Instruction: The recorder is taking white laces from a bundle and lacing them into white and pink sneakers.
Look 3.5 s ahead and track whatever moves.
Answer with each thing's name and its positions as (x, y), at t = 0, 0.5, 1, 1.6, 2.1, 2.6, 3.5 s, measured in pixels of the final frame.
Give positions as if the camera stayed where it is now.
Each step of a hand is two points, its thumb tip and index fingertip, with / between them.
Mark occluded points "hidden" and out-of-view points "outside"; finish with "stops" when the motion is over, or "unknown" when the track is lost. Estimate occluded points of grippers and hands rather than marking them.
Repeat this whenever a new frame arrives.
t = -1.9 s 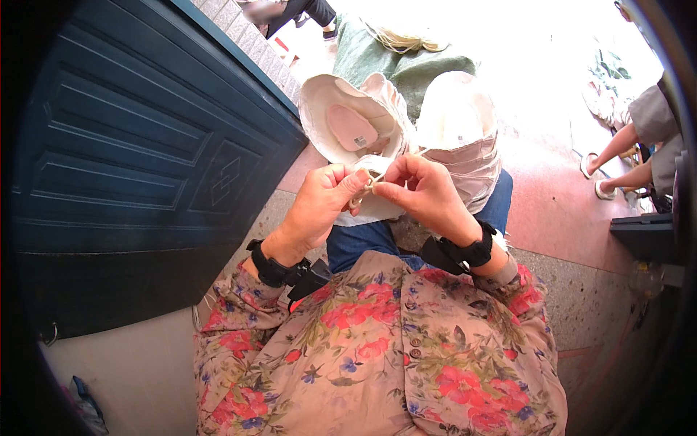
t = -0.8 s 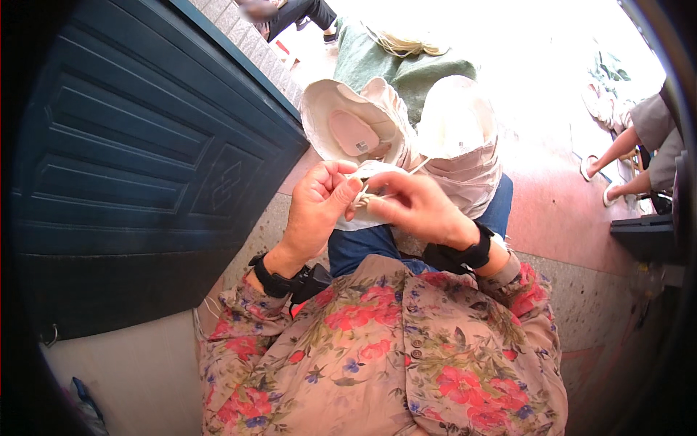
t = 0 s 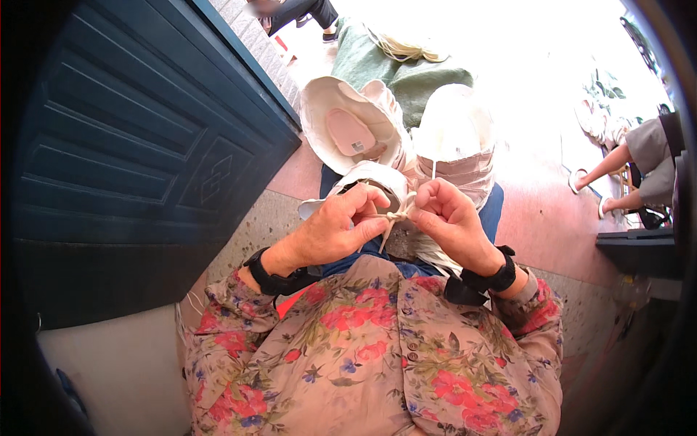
white and pink sneaker upper: (368, 187) (370, 187) (366, 185) (437, 132) (476, 126) (500, 97) (435, 72)
strung bundle of sneaker uppers: (406, 142) (406, 142) (406, 142) (406, 142) (392, 137) (392, 137) (296, 55)
cream tying cord: (396, 215) (396, 217) (435, 188) (406, 164) (394, 154) (412, 142) (350, 31)
left hand: (380, 224)/(382, 210) (373, 217)/(377, 202) (321, 216)/(320, 182) (388, 41)/(431, 55) (380, 152)/(378, 141) (392, 138)/(389, 138) (284, 13)/(287, 19)
right hand: (413, 211)/(417, 199) (427, 213)/(439, 210) (446, 212)/(437, 200) (437, 199)/(438, 183) (477, 174)/(464, 174) (523, 124)/(505, 123) (479, 64)/(458, 65)

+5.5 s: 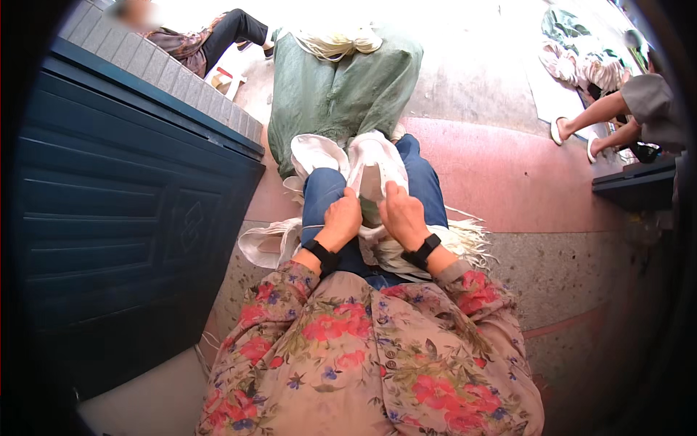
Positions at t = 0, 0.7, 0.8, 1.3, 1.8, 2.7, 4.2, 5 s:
strung bundle of sneaker uppers: (305, 183) (298, 211) (296, 212) (303, 204) (310, 205) (300, 194) (290, 191) (290, 191)
cream tying cord: (311, 227) (311, 227) (311, 227) (302, 226) (319, 226) (327, 225) stops
flat white shoelace: hidden hidden hidden hidden hidden hidden (419, 208) (391, 208)
left hand: (359, 202)/(348, 199) (301, 295)/(290, 276) (303, 277)/(296, 260) (262, 237)/(243, 235) (275, 256)/(273, 259) (269, 233)/(254, 227) (410, 219)/(408, 225) (392, 214)/(398, 222)
right hand: (387, 200)/(392, 189) (382, 198)/(385, 190) (357, 206)/(357, 198) (320, 240)/(319, 234) (351, 230)/(350, 226) (392, 198)/(393, 184) (433, 209)/(434, 208) (401, 199)/(381, 211)

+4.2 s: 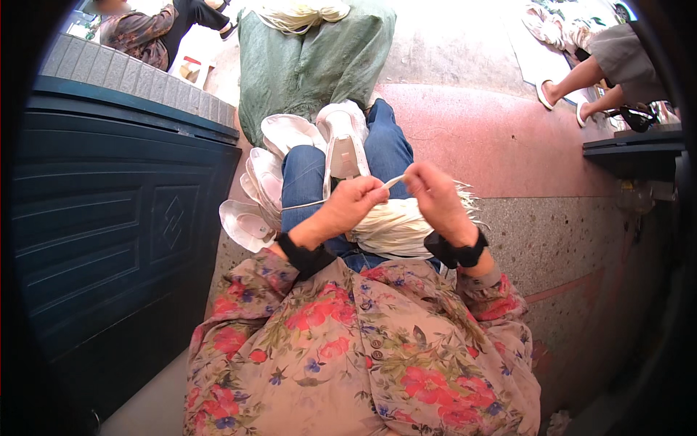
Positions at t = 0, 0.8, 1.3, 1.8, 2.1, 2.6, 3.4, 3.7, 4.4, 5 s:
white and pink sneaker upper: (345, 147) (345, 147) (345, 147) (346, 163) stops
flat white shoelace: (394, 181) (363, 182) (391, 188) (375, 137) (360, 139) (350, 138) (342, 139) (345, 135) (305, 135) (362, 129)
left hand: (385, 193)/(384, 200) (363, 189)/(372, 197) (374, 213)/(377, 220) (344, 144)/(333, 140) (344, 142)/(332, 142) (343, 140)/(335, 139) (340, 144)/(335, 138) (342, 141)/(336, 138) (227, 145)/(227, 143) (125, 166)/(129, 163)
right hand: (409, 181)/(410, 180) (373, 172)/(354, 186) (413, 119)/(397, 119) (381, 139)/(382, 138) (365, 140)/(367, 141) (357, 137)/(359, 137) (352, 135)/(352, 135) (353, 131)/(350, 127) (362, 149)/(368, 144) (629, 172)/(629, 162)

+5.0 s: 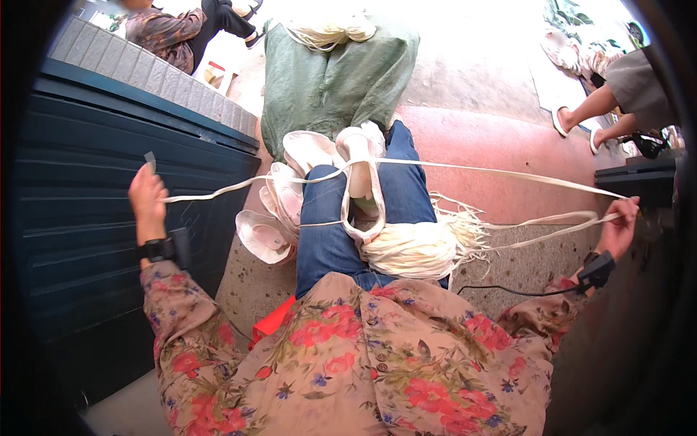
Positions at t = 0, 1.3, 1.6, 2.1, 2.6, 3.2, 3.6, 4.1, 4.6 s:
flat white shoelace: (387, 161) (376, 163) (376, 164) (374, 163) (371, 161) (375, 164) (372, 181) (402, 191) (477, 214)
left hand: (147, 166)/(151, 165) (367, 168)/(373, 170) (367, 165)/(374, 170) (366, 165)/(374, 170) (365, 168)/(370, 167) (372, 176)/(366, 174) (356, 226)/(346, 228) (383, 146)/(380, 144) (378, 155)/(355, 147)
right hand: (635, 204)/(637, 194) (391, 170)/(391, 174) (387, 163)/(390, 165) (383, 160)/(383, 160) (375, 162)/(385, 159) (384, 172)/(381, 165) (387, 170)/(387, 159) (432, 216)/(424, 216) (632, 285)/(628, 283)

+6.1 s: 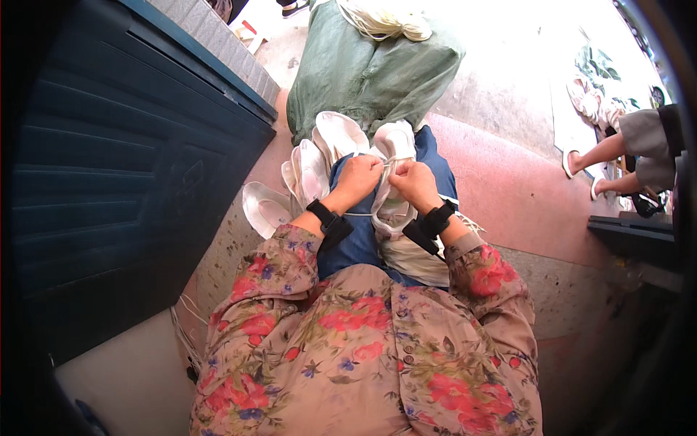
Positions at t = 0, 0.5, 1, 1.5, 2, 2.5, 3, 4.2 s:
white and pink sneaker upper: (393, 177) (391, 180) (393, 184) (397, 182) (397, 185) (426, 182) stops
flat white shoelace: (386, 163) (393, 169) (397, 168) (390, 166) (389, 165) (425, 196) (421, 184) (415, 178)
left hand: (382, 165)/(378, 165) (390, 159)/(385, 163) (397, 160)/(387, 161) (390, 173)/(392, 160) (392, 169)/(392, 163) (408, 215)/(426, 206) (402, 189)/(400, 189) (416, 184)/(413, 185)
right hand: (389, 175)/(396, 179) (396, 183)/(397, 180) (395, 184)/(395, 181) (397, 171)/(403, 169) (398, 172)/(401, 169) (435, 230)/(440, 235) (441, 192)/(432, 182) (423, 180)/(412, 178)

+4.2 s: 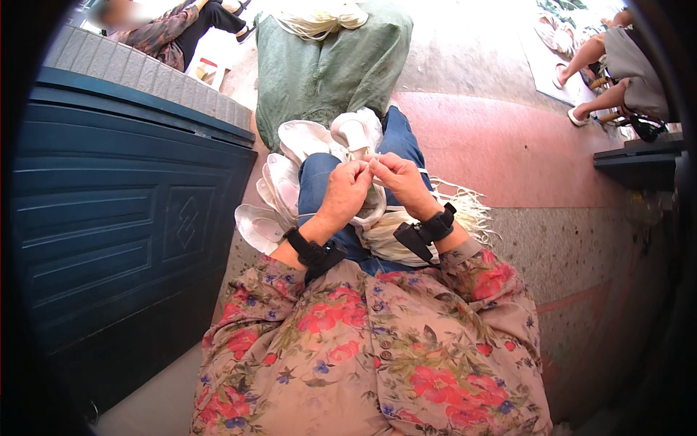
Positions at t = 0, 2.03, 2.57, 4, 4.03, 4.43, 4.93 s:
left hand: (370, 169)/(370, 170) (362, 150)/(361, 146) (365, 146)/(366, 140) (346, 134)/(348, 129) (351, 130)/(353, 126) (368, 145)/(361, 140) (365, 143)/(362, 140)
right hand: (374, 163)/(365, 164) (369, 187)/(371, 190) (373, 192)/(376, 192) (374, 188)/(381, 190) (374, 188)/(381, 190) (376, 155)/(381, 159) (378, 177)/(382, 176)

